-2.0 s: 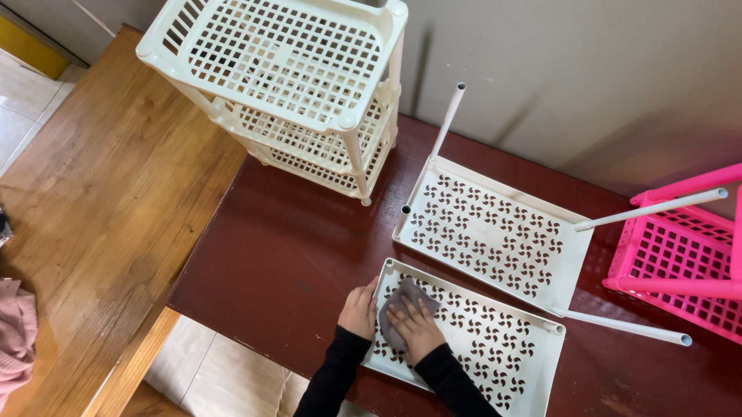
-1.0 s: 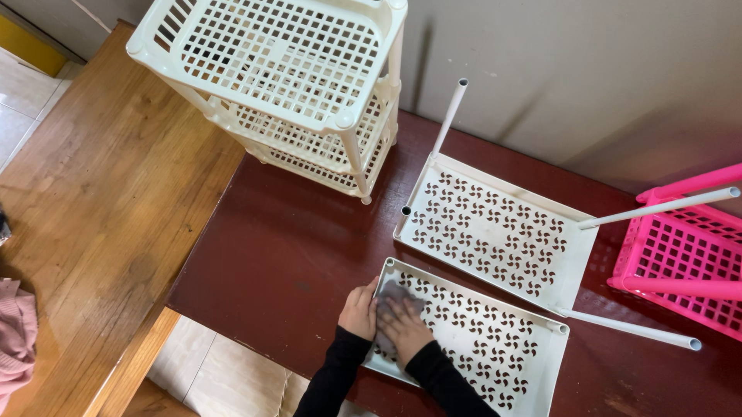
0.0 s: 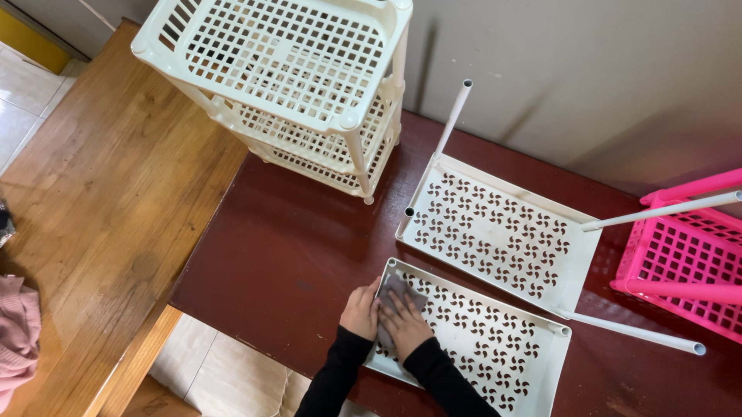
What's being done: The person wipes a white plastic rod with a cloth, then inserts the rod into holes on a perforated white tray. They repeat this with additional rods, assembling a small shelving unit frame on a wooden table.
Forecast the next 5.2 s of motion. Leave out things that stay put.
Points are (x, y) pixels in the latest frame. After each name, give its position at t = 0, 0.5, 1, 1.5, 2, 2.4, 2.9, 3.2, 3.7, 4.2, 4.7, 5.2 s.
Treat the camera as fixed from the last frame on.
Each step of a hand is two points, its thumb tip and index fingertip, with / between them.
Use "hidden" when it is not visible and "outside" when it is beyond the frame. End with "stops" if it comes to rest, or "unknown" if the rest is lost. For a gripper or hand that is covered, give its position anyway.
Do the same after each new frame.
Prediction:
gray cloth: (398, 306) (402, 297) (403, 295) (402, 295) (402, 294) (411, 301) (417, 304) (413, 298) (406, 313) (414, 312) (423, 303) (516, 336)
left hand: (376, 300)/(379, 278) (375, 299)/(378, 277) (376, 299)/(378, 278) (375, 300)/(377, 279) (375, 299)/(376, 276) (372, 300)/(375, 277) (377, 307)/(379, 282) (376, 314)/(377, 289) (373, 331)/(373, 306) (370, 330)/(371, 307) (369, 329)/(370, 305) (365, 326)/(366, 303)
right hand: (394, 336)/(381, 308) (399, 323)/(384, 292) (396, 313)/(386, 283) (391, 315)/(387, 279) (396, 319)/(384, 286) (401, 331)/(398, 291) (405, 319)/(403, 288) (402, 322)/(398, 286) (409, 333)/(386, 309) (409, 342)/(399, 308) (401, 317)/(413, 285) (487, 324)/(505, 313)

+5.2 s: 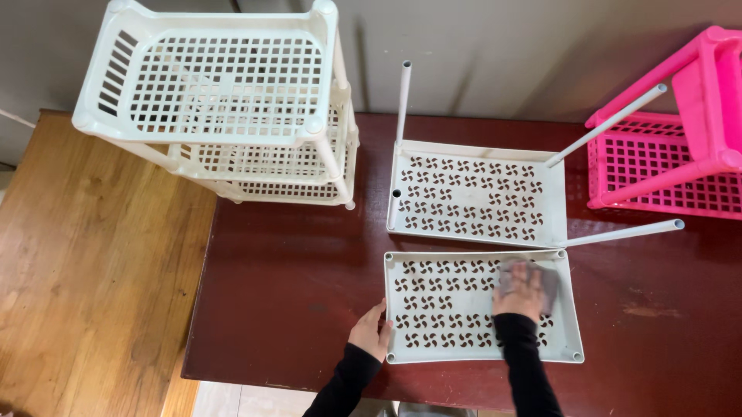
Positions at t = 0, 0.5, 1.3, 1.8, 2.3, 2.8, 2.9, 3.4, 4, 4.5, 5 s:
gray cloth: (527, 285) (512, 294) (527, 316) (521, 318) (443, 310) (426, 307) (427, 305) (460, 295) (497, 287) (507, 279) (418, 274)
left hand: (390, 322)/(383, 301) (388, 318)/(384, 299) (390, 305)/(387, 289) (389, 303)/(384, 289) (391, 306)/(387, 288) (393, 305)/(388, 290) (393, 306)/(388, 290) (397, 308)/(392, 291) (390, 287)/(384, 265) (388, 280)/(387, 264) (389, 280)/(387, 262)
right hand: (499, 283)/(511, 268) (494, 309)/(498, 298) (496, 312)/(520, 289) (499, 318)/(512, 297) (424, 326)/(430, 299) (414, 334)/(415, 301) (416, 334)/(413, 302) (433, 311)/(444, 283) (468, 292)/(487, 269) (489, 281)/(498, 257) (403, 289)/(408, 257)

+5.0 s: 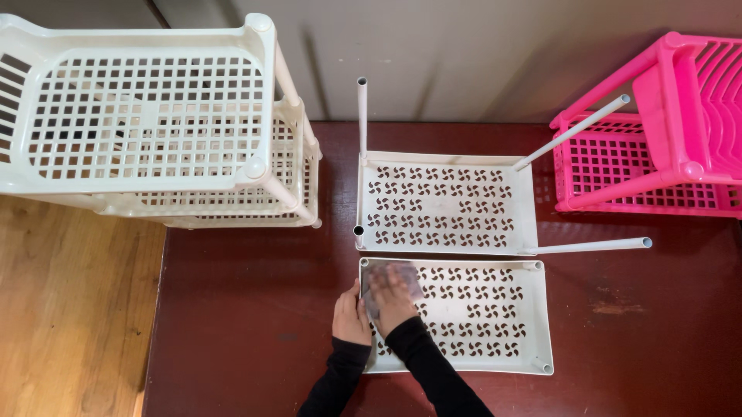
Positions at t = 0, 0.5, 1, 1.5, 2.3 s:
gray cloth: (391, 288) (507, 294) (438, 295) (400, 309) (395, 323)
right hand: (376, 305)/(378, 271) (484, 299)/(499, 274) (446, 314)/(428, 280) (386, 334)/(388, 300) (376, 351)/(379, 315)

